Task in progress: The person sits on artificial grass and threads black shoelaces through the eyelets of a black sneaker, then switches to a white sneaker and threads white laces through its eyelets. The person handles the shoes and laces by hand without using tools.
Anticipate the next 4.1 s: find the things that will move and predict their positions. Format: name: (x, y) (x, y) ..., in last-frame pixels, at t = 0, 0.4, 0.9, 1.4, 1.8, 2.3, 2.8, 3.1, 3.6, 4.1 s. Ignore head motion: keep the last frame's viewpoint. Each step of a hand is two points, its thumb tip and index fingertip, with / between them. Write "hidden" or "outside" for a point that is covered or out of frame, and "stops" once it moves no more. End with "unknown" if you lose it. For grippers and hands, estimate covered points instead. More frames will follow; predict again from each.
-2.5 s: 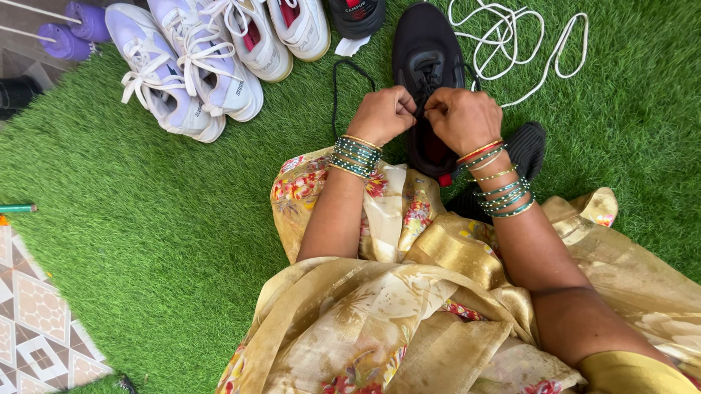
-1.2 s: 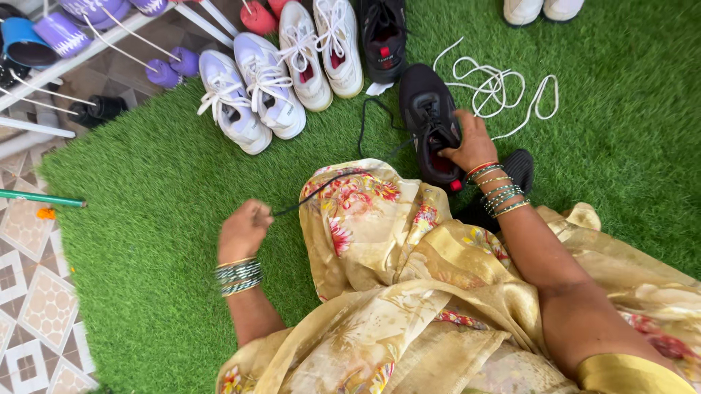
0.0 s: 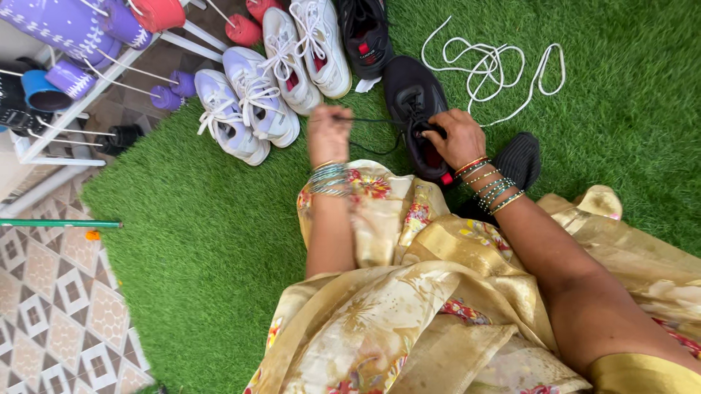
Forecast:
black shoelace: (389, 121) (353, 135) (421, 126) (422, 122) (423, 123) (422, 124) (421, 124) (420, 125) stops
left hand: (321, 111)/(326, 111) (189, 134)/(201, 122) (420, 131)/(412, 126) (417, 136)/(416, 132) (418, 130)/(415, 128) (416, 132)/(412, 131) (416, 132)/(411, 132) (415, 131)/(411, 131) stops

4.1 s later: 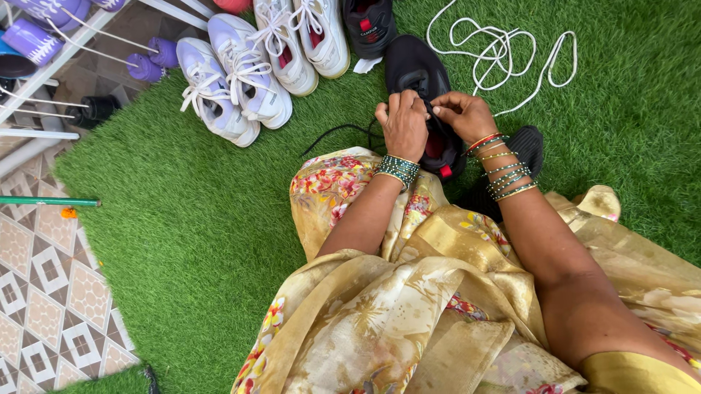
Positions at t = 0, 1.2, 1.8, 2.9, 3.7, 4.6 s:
black sneaker with red heel tab: (424, 105) (427, 103) (426, 107) (437, 114) (430, 105) (430, 105)
left hand: (424, 111)/(422, 108) (421, 113)/(423, 108) (428, 115)/(440, 94) (430, 129)/(416, 119) (416, 121)/(412, 121) (553, 148)/(572, 128)
right hand: (438, 111)/(435, 106) (438, 110)/(436, 104) (438, 108)/(439, 104) (453, 119)/(450, 104) (469, 101)/(472, 100) (423, 118)/(423, 107)

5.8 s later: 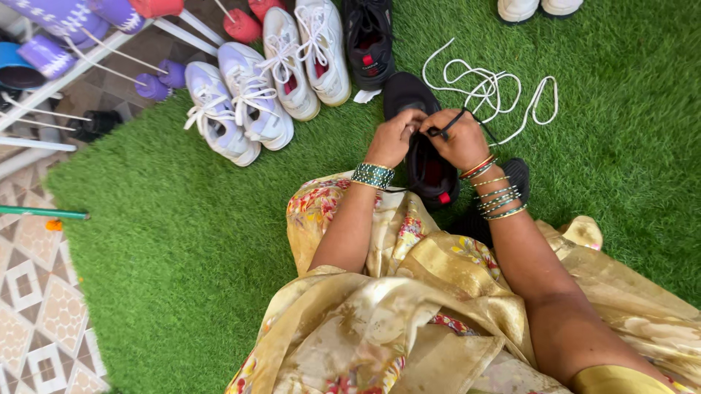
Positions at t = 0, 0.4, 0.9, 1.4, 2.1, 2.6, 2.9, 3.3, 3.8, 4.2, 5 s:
black shoelace: (430, 130) (425, 126) (430, 130) (434, 132) (440, 131) (427, 131) (429, 134) (424, 127) (423, 127) (411, 124) (430, 126)
left hand: (414, 126)/(423, 115) (419, 129)/(417, 119) (319, 114)/(322, 116) (333, 131)/(342, 113) (444, 152)/(447, 151) (419, 144)/(415, 135) (434, 164)/(429, 161) (422, 129)/(430, 115) (419, 130)/(416, 123) (330, 99)/(323, 93) (426, 139)/(420, 136)
right hand: (429, 134)/(427, 129) (430, 128)/(427, 122) (456, 139)/(457, 132) (465, 123)/(458, 120) (429, 148)/(425, 134) (435, 133)/(438, 127) (431, 138)/(437, 130) (436, 129)/(432, 128) (433, 129)/(433, 126) (428, 134)/(436, 131) (456, 107)/(451, 108)

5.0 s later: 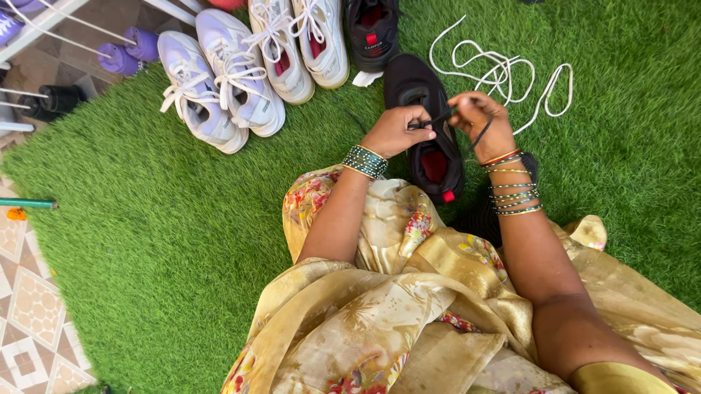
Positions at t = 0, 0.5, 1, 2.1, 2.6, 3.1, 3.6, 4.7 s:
right hand: (463, 103)/(458, 103) (478, 105)/(490, 89) (457, 137)/(453, 131) (436, 127)/(447, 119) (441, 122)/(440, 116) (434, 128)/(434, 126) (441, 119)/(442, 115) (432, 145)/(446, 140)

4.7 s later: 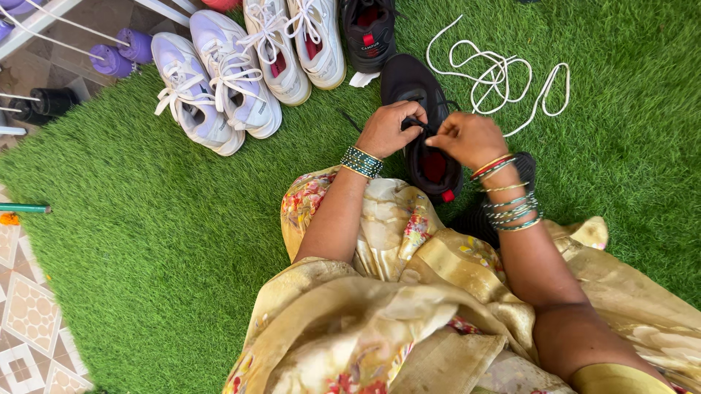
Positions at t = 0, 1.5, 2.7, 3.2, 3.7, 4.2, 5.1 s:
left hand: (420, 131)/(420, 119) (421, 132)/(418, 123) (418, 105)/(417, 104) (419, 126)/(420, 118) (418, 125)/(419, 121) (420, 133)/(415, 122) (421, 138)/(414, 136)
right hand: (431, 145)/(445, 139) (420, 138)/(431, 122) (429, 135)/(433, 127) (429, 136)/(433, 126) (428, 134)/(431, 122) (429, 136)/(433, 127) (432, 135)/(433, 129)

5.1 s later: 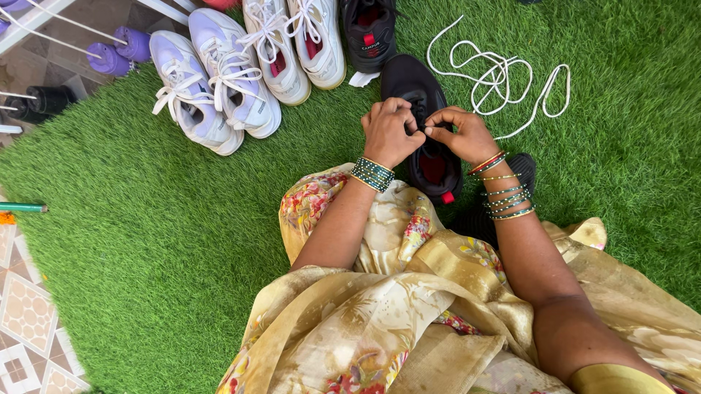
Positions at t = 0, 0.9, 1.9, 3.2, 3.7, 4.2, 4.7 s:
left hand: (418, 136)/(410, 135) (405, 163)/(398, 149) (413, 132)/(408, 124) (408, 151)/(404, 145) (399, 164)/(395, 159) (414, 130)/(407, 119) (415, 126)/(411, 122)

